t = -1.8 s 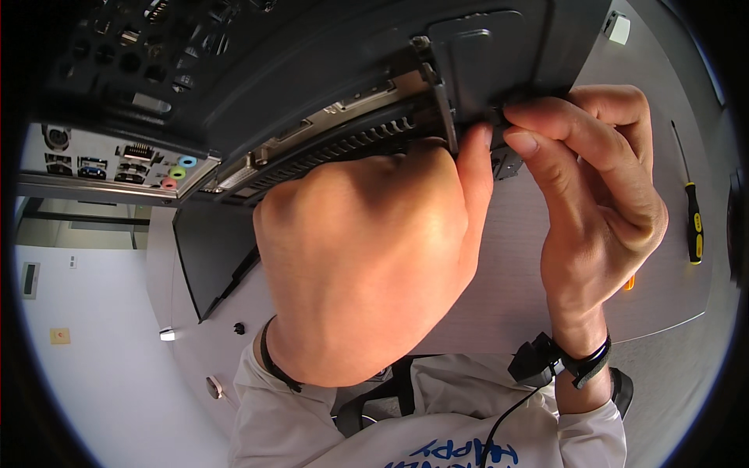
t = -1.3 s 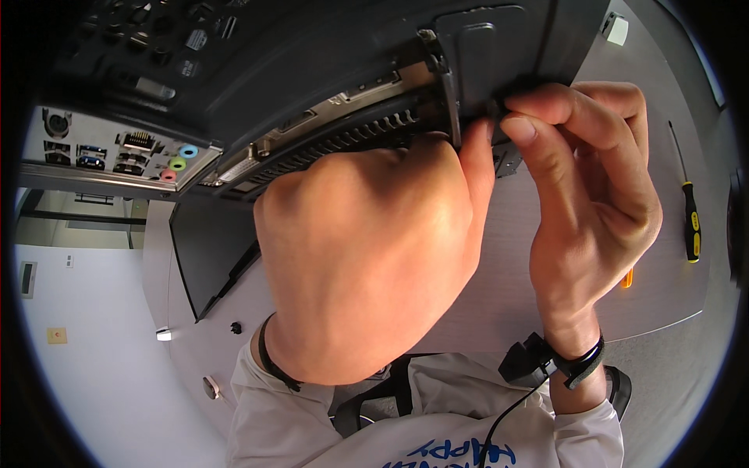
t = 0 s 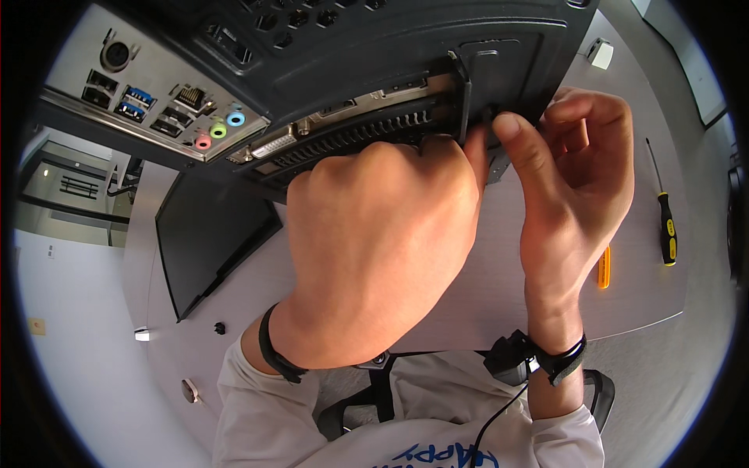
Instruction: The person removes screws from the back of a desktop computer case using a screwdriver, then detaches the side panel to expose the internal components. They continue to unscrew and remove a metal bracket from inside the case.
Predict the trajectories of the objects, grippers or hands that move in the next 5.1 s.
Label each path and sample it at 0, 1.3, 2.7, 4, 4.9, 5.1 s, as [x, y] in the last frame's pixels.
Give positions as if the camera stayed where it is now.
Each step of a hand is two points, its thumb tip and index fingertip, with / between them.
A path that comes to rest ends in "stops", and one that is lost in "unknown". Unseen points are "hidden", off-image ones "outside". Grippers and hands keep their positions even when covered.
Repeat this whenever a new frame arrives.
black and yellow screwdriver: [665, 211] [665, 211] [665, 211] [668, 209] [607, 302] [596, 293]
small black screw: [493, 116] [491, 113] [502, 115] [526, 113] stops
left hand: [451, 145]/[412, 187] [446, 145]/[412, 185] [393, 61]/outside unknown
right hand: [498, 118]/[541, 93] [485, 118]/[511, 64] [480, 134]/[515, 59] [659, 242]/[679, 230] [608, 396]/[637, 330] [595, 392]/[627, 324]

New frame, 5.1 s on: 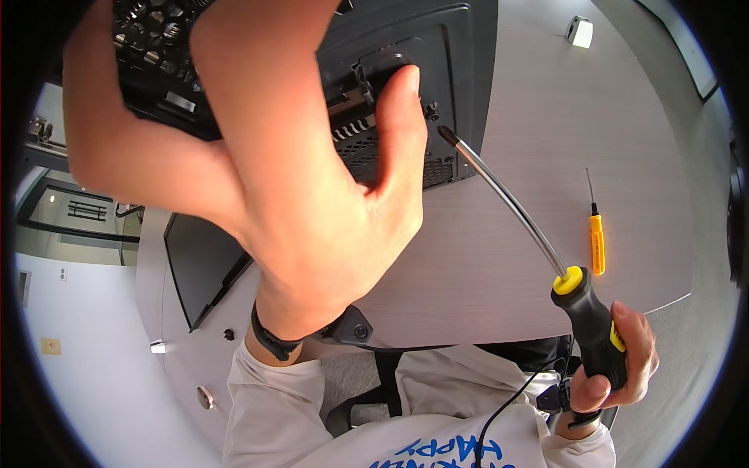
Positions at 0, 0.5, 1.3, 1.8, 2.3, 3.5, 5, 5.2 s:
black and yellow screwdriver: [569, 282] [566, 280] [563, 279] [565, 274] [538, 293] [520, 303] [509, 317] [515, 327]
left hand: [379, 79]/outside [380, 80]/outside [381, 77]/outside [392, 75]/outside [392, 69]/outside [403, 62]/outside [412, 213]/[441, 126] [459, 340]/[509, 351]
right hand: [579, 384]/[615, 311] [577, 400]/[612, 308] [570, 397]/[614, 306] [567, 389]/[617, 307] [499, 413]/[594, 377] [501, 393]/[564, 360] [578, 360]/[551, 327] [566, 350]/[545, 328]

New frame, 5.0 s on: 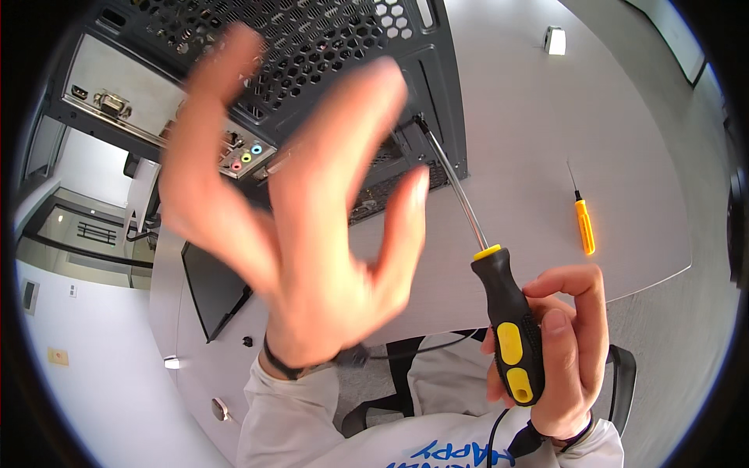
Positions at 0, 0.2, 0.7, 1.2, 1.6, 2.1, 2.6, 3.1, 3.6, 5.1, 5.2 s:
black and yellow screwdriver: [490, 262] [493, 263] [487, 260] [501, 261] [498, 265] [511, 260] [518, 239] [518, 247] [511, 234] [502, 245] [499, 240]
small black screw: [418, 118] [417, 118] [413, 122] [403, 126] [381, 143] [389, 141] [390, 142] [393, 139] [399, 137] [392, 137] [389, 139]
left hand: [406, 183]/[408, 113] [456, 296]/[496, 292] [481, 272]/[510, 275] [504, 272]/[542, 284] [514, 286]/[513, 297] [528, 289]/[542, 290] [548, 281]/[555, 285] [543, 284]/[560, 278] [535, 290]/[555, 289] [533, 334]/[553, 314] [533, 342]/[554, 327]
right hand: [561, 298]/[536, 282] [552, 297]/[532, 284] [567, 337]/[542, 350] [497, 379]/[497, 408] [496, 415]/[470, 432] [505, 380]/[531, 418] [520, 387]/[580, 379] [514, 380]/[585, 370] [521, 377]/[527, 399] [475, 391]/[564, 381] [493, 389]/[532, 396]

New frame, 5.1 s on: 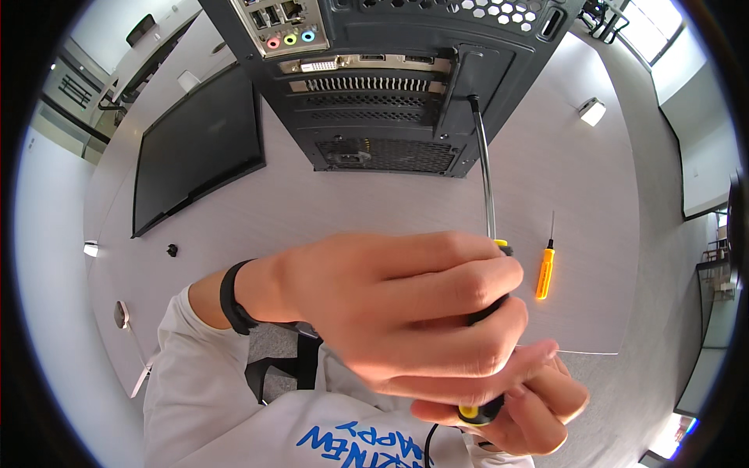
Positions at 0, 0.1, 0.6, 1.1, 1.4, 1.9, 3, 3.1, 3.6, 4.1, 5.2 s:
black and yellow screwdriver: [499, 250] [502, 244] [491, 254] [500, 251] [503, 261] [520, 248] [566, 246] [555, 251] [541, 233] [555, 221] [563, 227]
black desktop computer case: [374, 53] [374, 53] [374, 53] [374, 53] [374, 53] [374, 53] [357, 14] [353, 2] [347, 9] [355, 7] [375, 4]
small black screw: [473, 99] [472, 99] [473, 98] [473, 99] [472, 98] hidden [498, 111] [494, 111] [488, 99] [486, 98] [495, 101]
left hand: [501, 344]/[525, 331] [503, 351]/[528, 343] [507, 319]/[525, 331] [511, 317]/[540, 331] [509, 321]/[552, 328] [369, 176]/outside unknown
right hand: [417, 384]/[511, 399] [439, 387]/[484, 404] [431, 396]/[472, 406] [464, 399]/[503, 405] [462, 388]/[510, 398] [483, 347]/[540, 374] [559, 304]/[596, 256] [559, 306]/[587, 263] [540, 308]/[577, 247] [567, 279]/[568, 251] [564, 286]/[589, 227]

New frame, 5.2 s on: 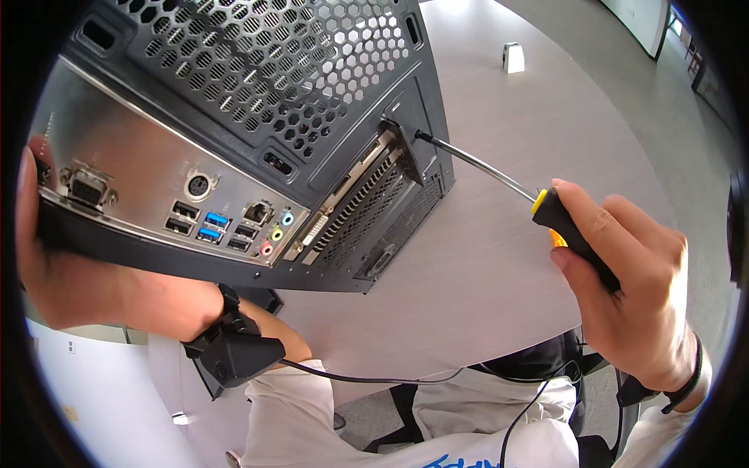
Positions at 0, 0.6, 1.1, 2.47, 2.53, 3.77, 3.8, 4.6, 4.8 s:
black and yellow screwdriver: [544, 206] [545, 192] [535, 207] [544, 202] [544, 202] [505, 258] [499, 262] [497, 289] [496, 289]
black desktop computer case: [263, 140] [260, 133] [255, 134] [266, 141] [266, 136] [322, 184] [321, 183] [332, 168] [331, 172]
right hand: [580, 254]/[566, 190] [569, 227]/[556, 192] [556, 250]/[551, 191] [556, 244]/[560, 219] [554, 241]/[560, 215] [519, 294]/[510, 255] [515, 297]/[506, 257] [516, 316]/[503, 281] [516, 316]/[502, 281]

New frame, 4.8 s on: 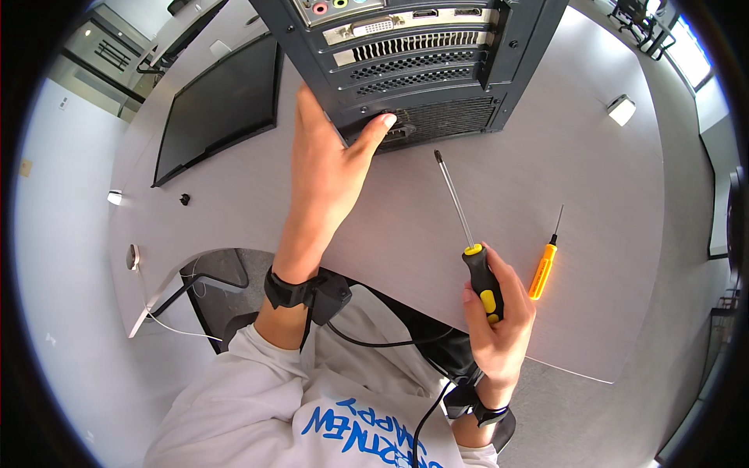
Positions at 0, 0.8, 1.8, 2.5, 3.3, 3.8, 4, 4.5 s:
black and yellow screwdriver: [473, 252] [474, 250] [506, 245] [512, 246] [505, 248] [513, 264] [539, 280] [547, 301]
black desktop computer case: [410, 49] [416, 55] outside outside outside outside outside outside
left hand: [387, 116]/[340, 80] [343, 104]/[348, 72] [307, 80]/[335, 49] [324, 94]/[329, 48] [355, 98]/[341, 61] [371, 135]/[373, 113] [418, 144]/[418, 123] [537, 187]/[537, 121]
right hand: [469, 291]/[483, 248] [469, 289]/[484, 247] [493, 282]/[508, 249] [497, 279]/[515, 249] [490, 282]/[508, 251] [493, 297]/[511, 263] [512, 311]/[536, 278] [522, 328]/[557, 285]

